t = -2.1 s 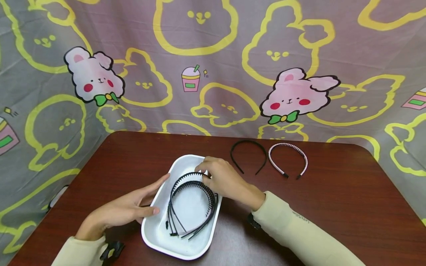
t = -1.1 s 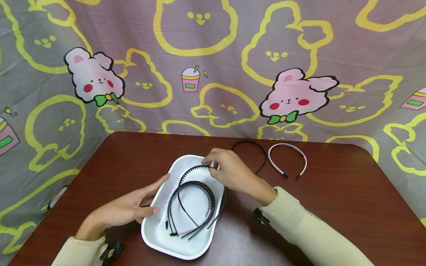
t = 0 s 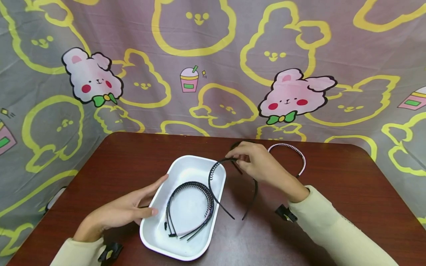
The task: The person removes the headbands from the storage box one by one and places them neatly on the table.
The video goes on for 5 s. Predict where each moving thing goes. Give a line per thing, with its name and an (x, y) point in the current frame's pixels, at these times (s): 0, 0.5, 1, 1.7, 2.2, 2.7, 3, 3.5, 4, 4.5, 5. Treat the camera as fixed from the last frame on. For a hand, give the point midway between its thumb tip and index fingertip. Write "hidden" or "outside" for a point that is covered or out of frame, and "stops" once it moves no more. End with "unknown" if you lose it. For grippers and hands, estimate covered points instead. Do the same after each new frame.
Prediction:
black toothed headband: (233, 185) (257, 180) (277, 176) (296, 172) (308, 168) (315, 167) (318, 166) (324, 166) stops
right hand: (233, 159) (258, 155) (278, 152) (297, 150) (310, 149) (316, 148) (319, 148) (325, 148) stops

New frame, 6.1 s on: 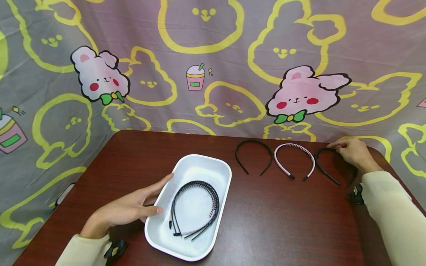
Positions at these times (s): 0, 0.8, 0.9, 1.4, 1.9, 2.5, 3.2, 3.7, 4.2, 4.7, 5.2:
right hand: (336, 148) (334, 146) (334, 146) (329, 146) (317, 148) (298, 154) (275, 164) (259, 168) (244, 171) (228, 176) (214, 181)

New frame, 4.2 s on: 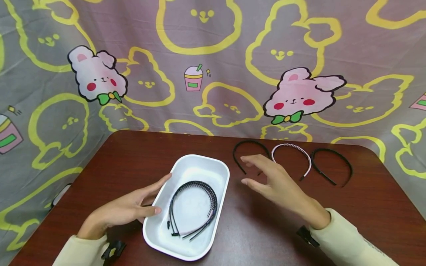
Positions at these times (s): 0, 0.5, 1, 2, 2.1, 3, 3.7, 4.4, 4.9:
right hand: (242, 171) (226, 177) (212, 181) (200, 180) (199, 180) (200, 187) (200, 186) stops

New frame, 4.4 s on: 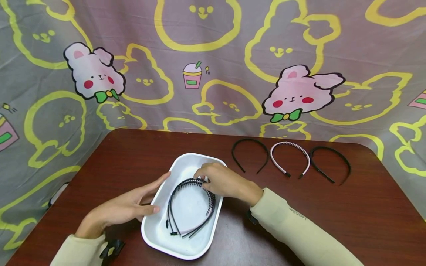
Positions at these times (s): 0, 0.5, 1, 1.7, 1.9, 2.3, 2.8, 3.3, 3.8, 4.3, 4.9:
black toothed headband: (192, 205) (192, 205) (192, 202) (194, 199) (195, 198) (196, 197) (201, 196) (207, 195) (218, 193) (231, 191) (246, 190)
right hand: (197, 184) (197, 182) (197, 178) (198, 174) (198, 172) (200, 170) (203, 168) (209, 167) (220, 165) (232, 164) (248, 164)

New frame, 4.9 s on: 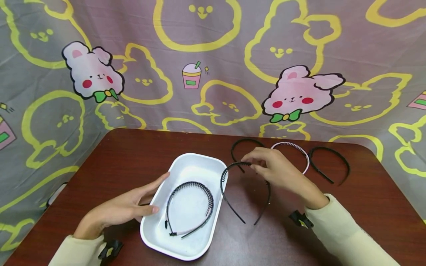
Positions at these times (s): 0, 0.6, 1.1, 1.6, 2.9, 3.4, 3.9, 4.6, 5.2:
black toothed headband: (246, 191) (255, 188) (255, 190) (252, 194) stops
right hand: (248, 164) (257, 164) (257, 168) (255, 171) (255, 175) (254, 176) (254, 176) (256, 171) (250, 166)

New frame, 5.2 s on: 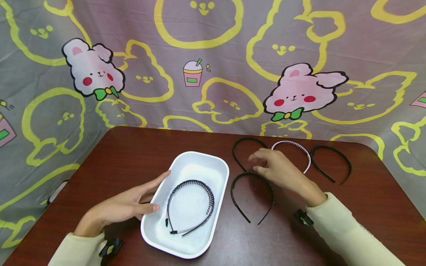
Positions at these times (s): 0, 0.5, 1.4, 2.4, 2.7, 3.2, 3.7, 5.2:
right hand: (251, 165) (243, 166) (224, 173) (200, 182) (200, 183) (198, 184) (199, 187) (198, 178)

